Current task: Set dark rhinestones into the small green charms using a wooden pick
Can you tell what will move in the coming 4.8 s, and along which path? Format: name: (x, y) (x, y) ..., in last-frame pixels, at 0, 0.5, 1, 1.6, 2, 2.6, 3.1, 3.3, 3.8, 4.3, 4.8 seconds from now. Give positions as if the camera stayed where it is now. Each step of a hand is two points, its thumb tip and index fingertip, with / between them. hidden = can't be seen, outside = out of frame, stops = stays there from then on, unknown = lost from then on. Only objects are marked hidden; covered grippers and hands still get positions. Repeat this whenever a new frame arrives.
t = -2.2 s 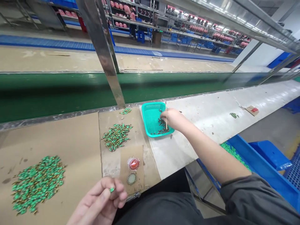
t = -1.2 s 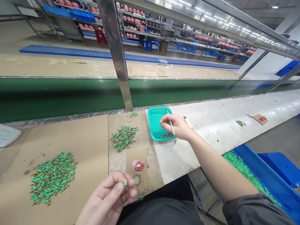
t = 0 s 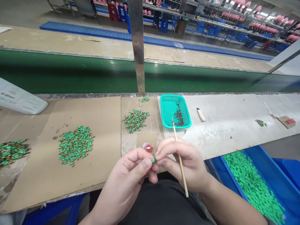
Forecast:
wooden pick: (180, 159) (179, 160) (177, 159) (182, 169) (182, 169) (183, 174) (182, 174) (181, 175) (180, 171) (179, 164) (198, 152)
small green charm: (153, 161) (152, 162) (152, 159) (153, 173) (153, 172) (153, 175) (153, 174) (153, 174) (155, 170) (158, 160) hidden
dark rhinestone: (156, 161) (155, 162) (154, 160) (154, 174) (155, 173) (154, 176) (154, 174) (154, 174) (156, 170) (159, 161) hidden
left hand: (154, 157)/(152, 171) (154, 159)/(153, 170) (154, 159)/(152, 168) (145, 176)/(151, 178) (145, 176)/(151, 178) (143, 177)/(151, 180) (146, 176)/(153, 179) (146, 176)/(153, 180) (147, 172)/(154, 176) (155, 162)/(157, 165) (137, 120)/(135, 114)
right hand: (155, 161)/(155, 165) (157, 162)/(153, 166) (155, 160)/(152, 165) (153, 176)/(156, 178) (154, 175)/(155, 178) (154, 178)/(155, 181) (155, 177)/(155, 181) (155, 177)/(154, 180) (155, 172)/(155, 176) (160, 161)/(159, 164) (186, 142)/(176, 145)

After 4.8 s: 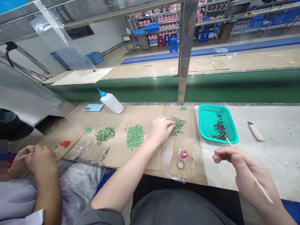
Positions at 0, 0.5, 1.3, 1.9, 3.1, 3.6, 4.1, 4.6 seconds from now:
wooden pick: (248, 170) (228, 158) (208, 146) (209, 146) (219, 165) (221, 167) (227, 170) (227, 169)
small green charm: hidden hidden (161, 157) (172, 156) (180, 167) (181, 169) (182, 172) (182, 173)
left hand: (176, 124)/(174, 118) (133, 143)/(130, 142) (161, 159)/(157, 159) (172, 155)/(171, 164) (184, 165)/(180, 170) (184, 167)/(181, 172) (184, 171)/(180, 177) (184, 172)/(182, 177)

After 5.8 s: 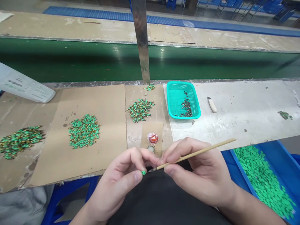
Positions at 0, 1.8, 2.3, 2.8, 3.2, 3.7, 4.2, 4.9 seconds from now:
wooden pick: (192, 155) (252, 117) (187, 104) (190, 105) (196, 144) (193, 161) (188, 163) (188, 164)
small green charm: (143, 173) (138, 167) (136, 165) (135, 163) (147, 161) (153, 163) stops
left hand: (144, 171)/(144, 175) (137, 160)/(135, 168) unknown
right hand: (164, 170)/(168, 169) (210, 117)/(206, 118) (179, 107)/(180, 105) (179, 108)/(180, 109) (168, 149)/(169, 150) (159, 161)/(160, 166) (158, 162)/(157, 170) (158, 165)/(157, 167)

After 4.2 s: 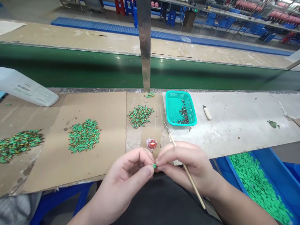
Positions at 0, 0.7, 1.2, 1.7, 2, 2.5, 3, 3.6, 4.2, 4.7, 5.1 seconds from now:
wooden pick: (185, 166) (185, 167) (183, 171) (181, 173) (181, 172) (190, 168) (187, 169) (183, 169) (187, 159) (173, 170) (174, 175)
left hand: (158, 164)/(151, 177) (152, 164)/(148, 178) (153, 167)/(150, 179) (153, 167)/(151, 179) (153, 165)/(152, 176) (148, 171)/(156, 173) (145, 171)/(157, 173) (147, 169)/(159, 172) (138, 112)/(137, 116) (178, 151)/(172, 156) (176, 154)/(172, 163)
right hand: (158, 165)/(157, 172) (157, 169)/(156, 170) (158, 169)/(155, 176) (159, 170)/(154, 177) (159, 169)/(155, 176) (160, 168)/(161, 170) (159, 169)/(159, 173) (158, 167)/(158, 171) (168, 156)/(164, 160) (164, 164)/(158, 170) (160, 169)/(157, 176)

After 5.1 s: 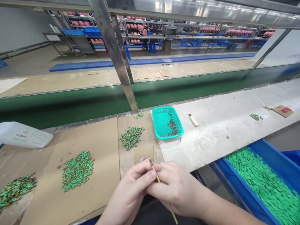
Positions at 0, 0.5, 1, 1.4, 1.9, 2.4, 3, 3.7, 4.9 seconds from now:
wooden pick: (163, 191) (158, 191) (155, 192) (162, 193) (164, 193) (163, 197) (163, 200) (163, 201) (162, 204)
small white-handled knife: (193, 120) (193, 120) (195, 118) (197, 158) (179, 182) (175, 185) stops
right hand: (151, 188)/(151, 196) (167, 157)/(165, 154) (192, 117)/(195, 114) (197, 159)/(196, 158) (179, 183)/(178, 183) (173, 185)/(175, 188) (172, 183)/(176, 188) (173, 182)/(177, 189) (172, 181)/(172, 185)

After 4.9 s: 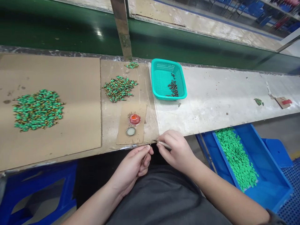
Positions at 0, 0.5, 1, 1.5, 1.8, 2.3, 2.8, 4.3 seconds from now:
left hand: (154, 145)/(152, 155) (154, 144)/(151, 156) (154, 145)/(151, 156) (154, 145)/(150, 156) (154, 146)/(151, 156) (155, 146)/(150, 157) (155, 146)/(148, 160) (157, 145)/(150, 158)

